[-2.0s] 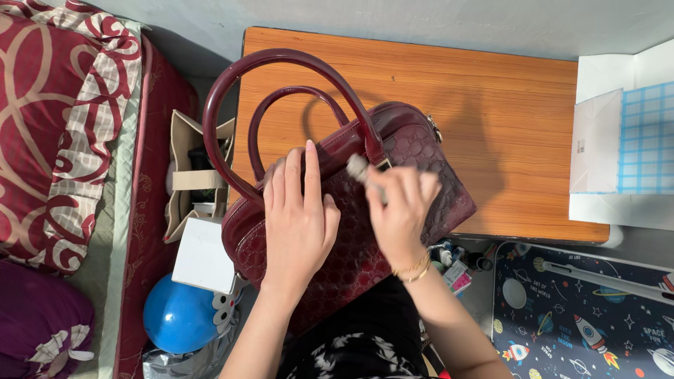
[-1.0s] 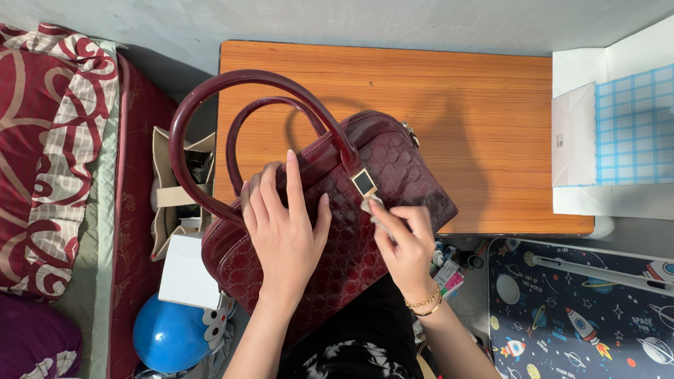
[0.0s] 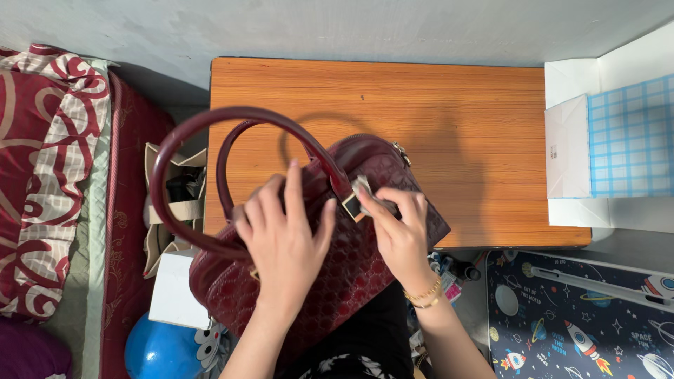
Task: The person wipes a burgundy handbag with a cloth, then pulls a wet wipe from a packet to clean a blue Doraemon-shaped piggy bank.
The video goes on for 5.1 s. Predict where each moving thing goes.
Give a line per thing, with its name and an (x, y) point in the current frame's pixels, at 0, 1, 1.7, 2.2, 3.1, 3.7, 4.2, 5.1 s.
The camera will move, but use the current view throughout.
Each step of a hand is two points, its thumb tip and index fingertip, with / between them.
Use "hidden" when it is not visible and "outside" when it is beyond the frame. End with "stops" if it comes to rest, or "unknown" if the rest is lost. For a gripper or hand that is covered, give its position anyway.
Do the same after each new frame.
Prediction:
burgundy handbag: (316, 242) (314, 234) (318, 234) (317, 235) (315, 236) (314, 228) (309, 234) (304, 227)
small crumpled off-white cloth: (363, 189) (386, 181) (384, 204) (408, 176) (380, 221) (394, 215) (398, 219) (415, 195)
left hand: (330, 202)/(289, 164) (347, 194)/(298, 155) (348, 192)/(299, 153) (348, 193)/(299, 152) (350, 204)/(303, 165) (355, 242)/(331, 204) (369, 251)/(324, 202) (367, 250)/(320, 201)
right hand: (375, 211)/(363, 193) (389, 193)/(395, 185) (377, 220)/(388, 216) (408, 190)/(412, 189) (377, 237)/(385, 234) (391, 233)/(396, 233) (394, 236)/(399, 230) (416, 212)/(420, 206)

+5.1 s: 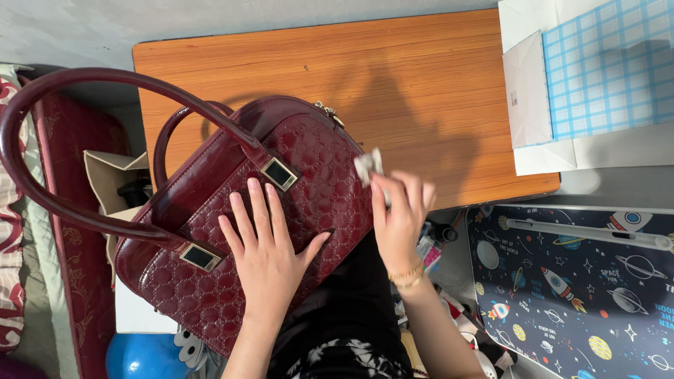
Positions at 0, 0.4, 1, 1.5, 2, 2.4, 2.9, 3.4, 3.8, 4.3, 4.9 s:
small crumpled off-white cloth: (370, 166) (387, 168) (405, 178) (347, 163) (333, 184) (323, 219) (329, 185) (307, 252) (299, 208) (304, 210) (265, 296)
left hand: (327, 232)/(265, 188) (328, 230)/(265, 186) (329, 230)/(263, 188) (330, 231)/(268, 187) (326, 228)/(268, 188) (316, 229)/(271, 188) (326, 258)/(276, 208) (325, 281)/(256, 240) (328, 285)/(259, 240) (267, 290)/(216, 270) (250, 303)/(208, 287)
right hand: (373, 185)/(376, 178) (387, 185)/(393, 181) (398, 195)/(405, 197) (350, 174)/(352, 171) (339, 200)/(342, 196) (327, 236)/(327, 229) (335, 195)/(339, 192) (313, 260)/(314, 255) (305, 222)/(307, 219) (312, 222)/(313, 217) (278, 306)/(279, 305)

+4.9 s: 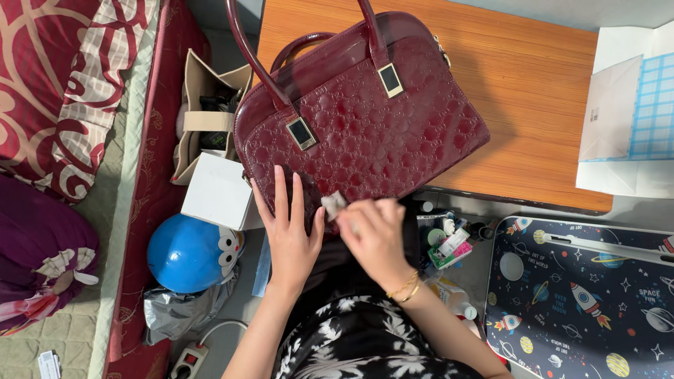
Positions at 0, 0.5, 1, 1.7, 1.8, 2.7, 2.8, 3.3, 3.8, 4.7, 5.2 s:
burgundy handbag: (356, 120) (356, 120) (354, 111) (329, 113) (330, 111) (328, 118) (329, 118) (331, 116) (337, 102) stops
small crumpled off-white cloth: (335, 205) (338, 205) (364, 180) (376, 124) (409, 102) (402, 96) (427, 80) (433, 87) (366, 157) (305, 212) (339, 183)
left hand: (320, 208)/(297, 176) (320, 203)/(296, 171) (353, 221)/(326, 158) (354, 164)/(340, 119) (355, 157)/(343, 114) (380, 141)/(362, 101) (383, 139)/(364, 99) (385, 135)/(371, 95) (360, 173)/(354, 149) (290, 210)/(282, 196) (301, 229)/(302, 195)
right hand: (342, 219)/(346, 216) (344, 217)/(348, 212) (370, 195)/(374, 188) (386, 135)/(391, 128) (410, 113)/(415, 111) (411, 108)/(415, 97) (432, 90)/(437, 82) (437, 96)/(444, 94) (373, 162)/(374, 152) (324, 220)/(326, 221) (344, 185)/(340, 178)

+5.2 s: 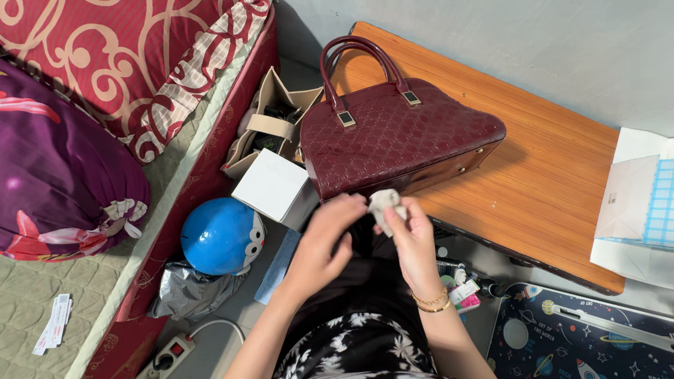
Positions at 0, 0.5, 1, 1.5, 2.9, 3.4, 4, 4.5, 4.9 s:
small crumpled off-white cloth: (385, 207) (384, 201) (387, 202) (373, 180) (377, 195) (393, 196) (413, 186) (422, 181) (376, 197)
left hand: (348, 237)/(361, 206) (351, 213)/(319, 173) (341, 210)/(328, 196) (349, 180)/(337, 175) (349, 176)/(339, 167) (345, 185)/(336, 170) (333, 206)/(318, 204) (350, 196)/(352, 173) (351, 195)/(351, 173)
right hand: (389, 210)/(386, 203) (386, 202)/(391, 194) (389, 202)/(394, 194) (376, 189)/(382, 174) (376, 199)/(380, 191) (389, 198)/(395, 193) (411, 185)/(420, 185) (422, 179)/(430, 178) (373, 204)/(376, 199)

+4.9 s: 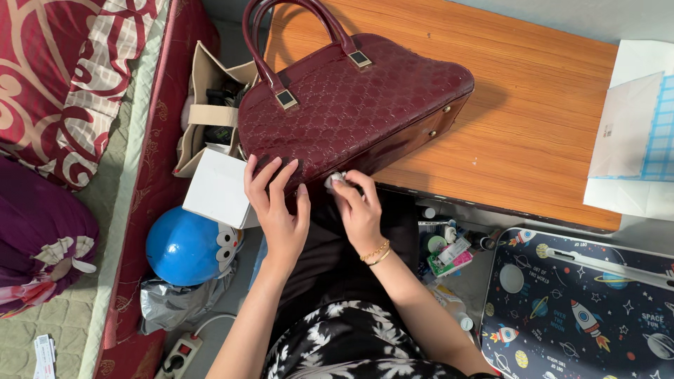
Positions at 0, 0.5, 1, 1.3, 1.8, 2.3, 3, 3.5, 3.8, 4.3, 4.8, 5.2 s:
small crumpled off-white cloth: (335, 181) (335, 183) (357, 177) (339, 192) (345, 191) (353, 181) (358, 172) (361, 160) (416, 123) (404, 132) (394, 142) (389, 147)
left hand: (302, 187)/(295, 165) (300, 190)/(295, 165) (303, 193)/(293, 169) (301, 193)/(291, 168) (300, 192)/(291, 169) (350, 189)/(356, 162) (340, 180)/(344, 151) (351, 174)/(355, 140) (361, 158)/(363, 121) (369, 151)/(373, 117) stops
right hand: (334, 188)/(335, 184) (337, 185)/(343, 187) (355, 180)/(360, 182) (344, 199)/(348, 198) (349, 195)/(353, 194) (349, 189)/(356, 188) (361, 174)/(367, 176) (364, 163)/(370, 164) (411, 125)/(419, 126) (398, 134)/(408, 136) (392, 148)/(399, 150) (385, 152)/(392, 151)

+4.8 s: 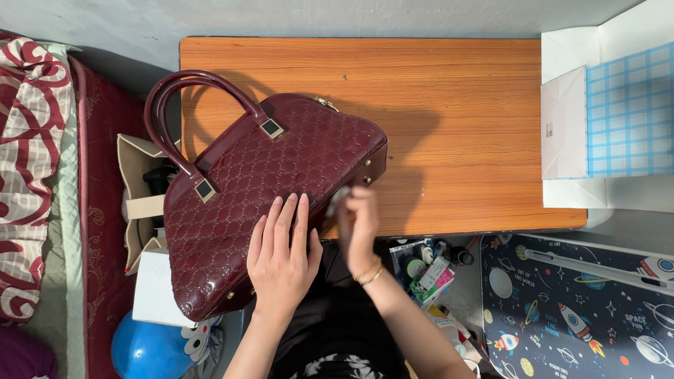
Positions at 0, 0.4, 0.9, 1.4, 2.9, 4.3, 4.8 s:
small crumpled off-white cloth: (338, 200) (335, 205) (380, 171) (371, 172) (358, 205) (355, 224) (355, 224)
left hand: (307, 228)/(302, 196) (306, 226)/(301, 195) (316, 222)/(304, 186) (335, 201)/(326, 162) (328, 196)/(324, 164) (216, 270)/(183, 250) (221, 270)/(199, 263)
right hand: (340, 202)/(347, 205) (335, 206)/(341, 205) (381, 172)/(389, 168) (370, 172)/(378, 170) (362, 204)/(368, 200) (240, 269)/(233, 251) (240, 267)/(235, 249)

